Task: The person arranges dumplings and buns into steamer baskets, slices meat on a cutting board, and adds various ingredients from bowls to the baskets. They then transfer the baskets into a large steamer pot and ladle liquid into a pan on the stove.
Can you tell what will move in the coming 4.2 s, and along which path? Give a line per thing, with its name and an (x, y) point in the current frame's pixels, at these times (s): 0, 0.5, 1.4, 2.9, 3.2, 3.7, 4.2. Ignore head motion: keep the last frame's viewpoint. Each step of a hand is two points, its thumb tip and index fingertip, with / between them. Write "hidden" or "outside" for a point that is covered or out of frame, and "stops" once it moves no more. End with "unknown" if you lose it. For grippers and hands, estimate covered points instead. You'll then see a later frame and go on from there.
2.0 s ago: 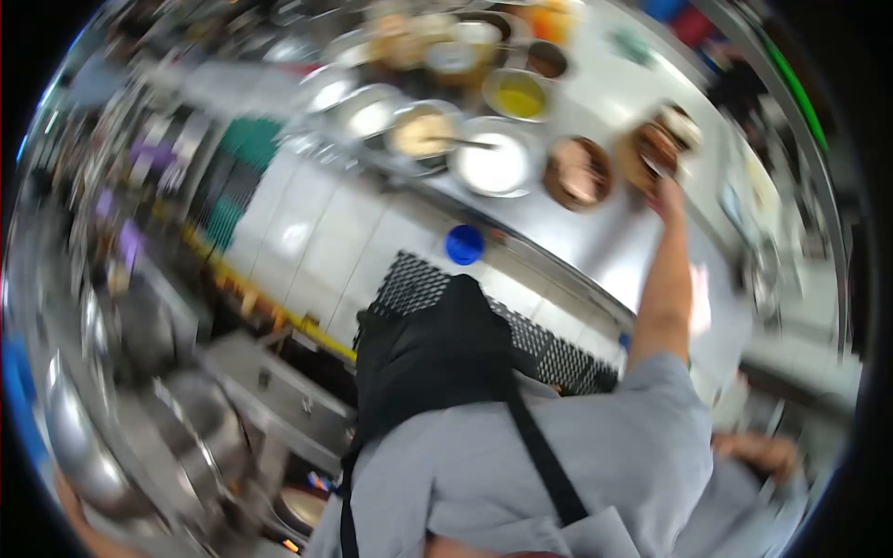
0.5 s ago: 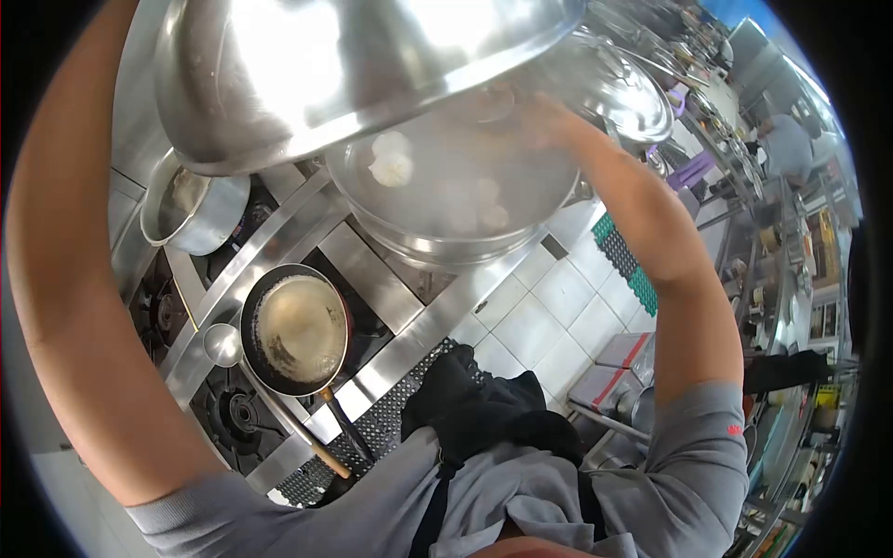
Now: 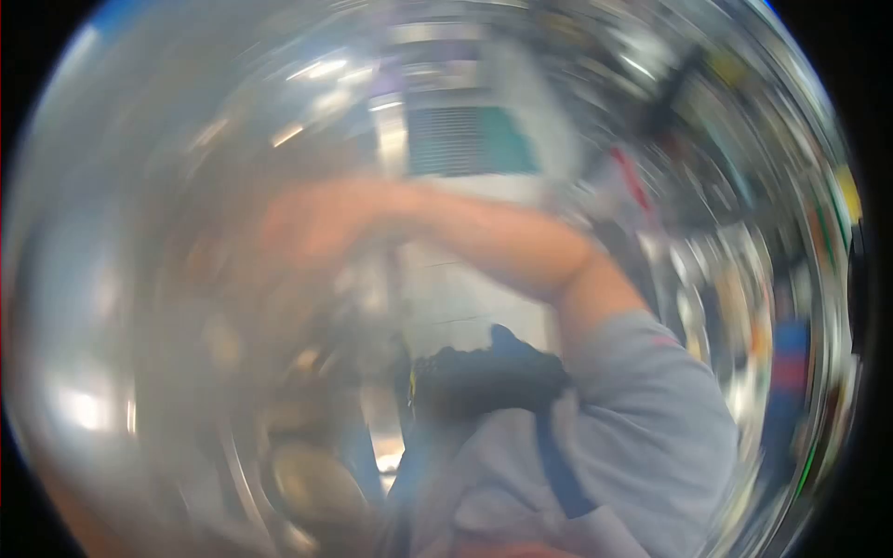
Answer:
domed steel steamer lid: (77, 349) hidden hidden (136, 317) (136, 354) (110, 444) (118, 449)
bamboo basket with white buns: (741, 446) (741, 446) (739, 444) (767, 394) (693, 253) (187, 226) (228, 237)
bamboo basket with sliced meat: (701, 434) (701, 434) (701, 434) (739, 452) (714, 366) (256, 303) (261, 302)
left hand: (49, 213)/(48, 219) (194, 115)/(192, 123) (400, 79)/(360, 95) (38, 278)/(47, 287) (24, 299)/(20, 297) unknown
right hand: (284, 271)/(272, 261) (593, 433)/(556, 405) (735, 450)/(742, 453) (759, 429)/(762, 415) (725, 316)/(718, 294) (229, 250)/(224, 225) (253, 251)/(260, 247)

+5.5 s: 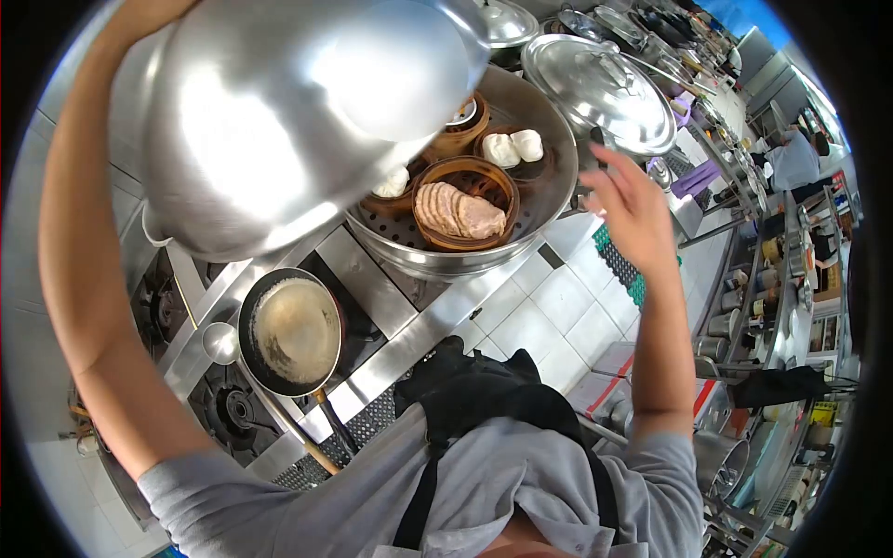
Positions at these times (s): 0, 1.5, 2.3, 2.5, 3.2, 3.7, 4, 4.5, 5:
domed steel steamer lid: (300, 119) (459, 138) (450, 141) stops
long steel ladle with wooden handle: (265, 396) (265, 396) (265, 396) (265, 396) (262, 402) (261, 262) (278, 53) (309, 60) (301, 54)
left hand: outside (504, 53)/(448, 33) (523, 449)/(517, 408) (400, 475)/(378, 434) (291, 437)/(291, 433) (241, 431)/(214, 401) (279, 469)/(273, 460) (397, 527)/(391, 532) (368, 513)/(376, 513)
right hand: (596, 173)/(594, 151) (605, 377)/(603, 371) (561, 356)/(558, 349) (543, 347)/(540, 339) (357, 416)/(358, 409) (273, 345)/(263, 325) (283, 73)/(300, 70) (293, 63)/(300, 62) (280, 40)/(293, 48)

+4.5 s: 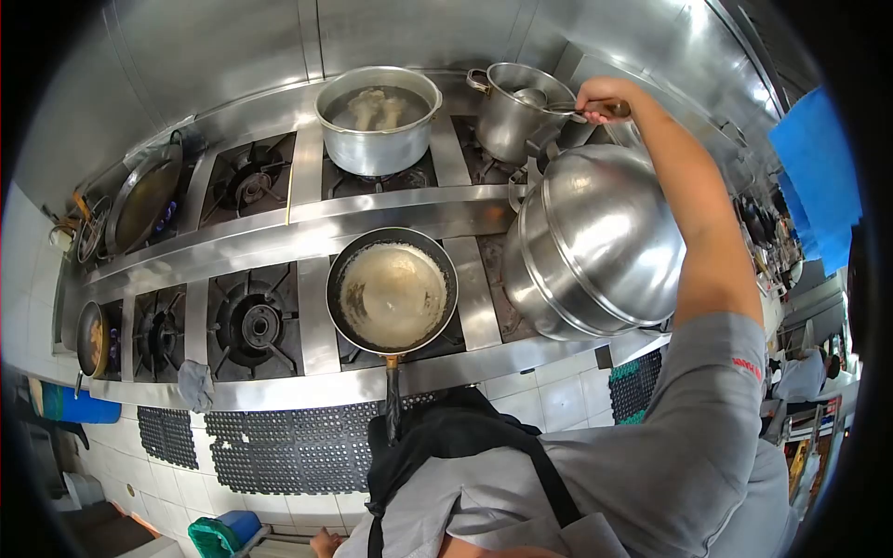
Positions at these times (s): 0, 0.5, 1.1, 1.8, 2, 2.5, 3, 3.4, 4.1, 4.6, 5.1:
long steel ladle with wooden handle: (569, 107) (574, 102) (598, 111) (613, 108) (627, 114) (580, 275) (476, 371) (567, 263) (576, 115) (575, 105) (595, 96)
left hand: (334, 523)/(324, 524) (316, 496)/(320, 499) (345, 505)/(347, 507) (351, 512)/(353, 513) (345, 508)/(349, 510) (311, 513)/(314, 514) (313, 520)/(315, 521) (318, 508)/(320, 509) (355, 495)/(356, 496) (344, 494)/(344, 495) (336, 486)/(337, 488)
right hand: (577, 106)/(584, 111) (588, 87)/(592, 100) (617, 95)/(623, 106) (635, 92)/(645, 105) (654, 98)/(665, 114) (648, 254)/(651, 288) (518, 413)/(518, 378) (628, 332)/(627, 287) (587, 114)/(594, 118) (592, 88)/(597, 97) (613, 81)/(618, 91)

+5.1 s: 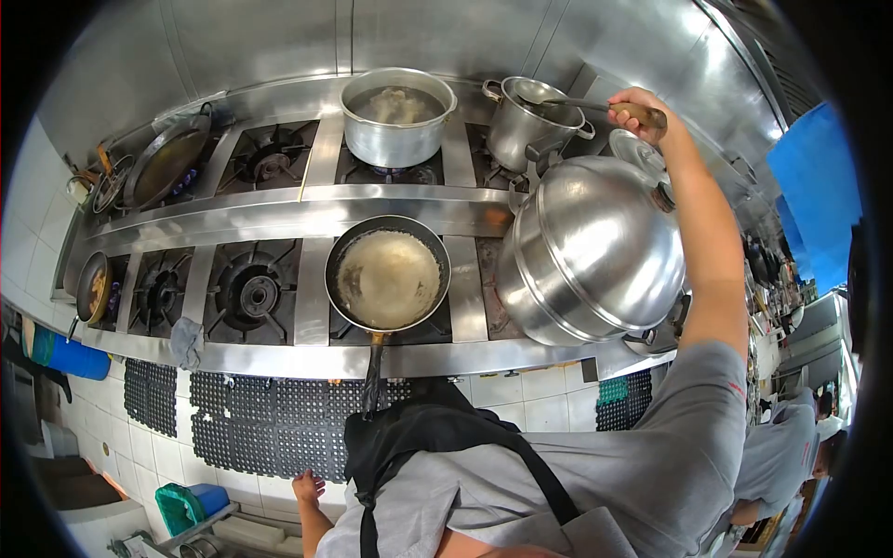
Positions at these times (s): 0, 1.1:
long steel ladle with wooden handle: (592, 106) (450, 340)
left hand: (308, 465)/(308, 468) (278, 507)/(280, 509)
right hand: (610, 93)/(614, 103) (488, 380)/(488, 355)

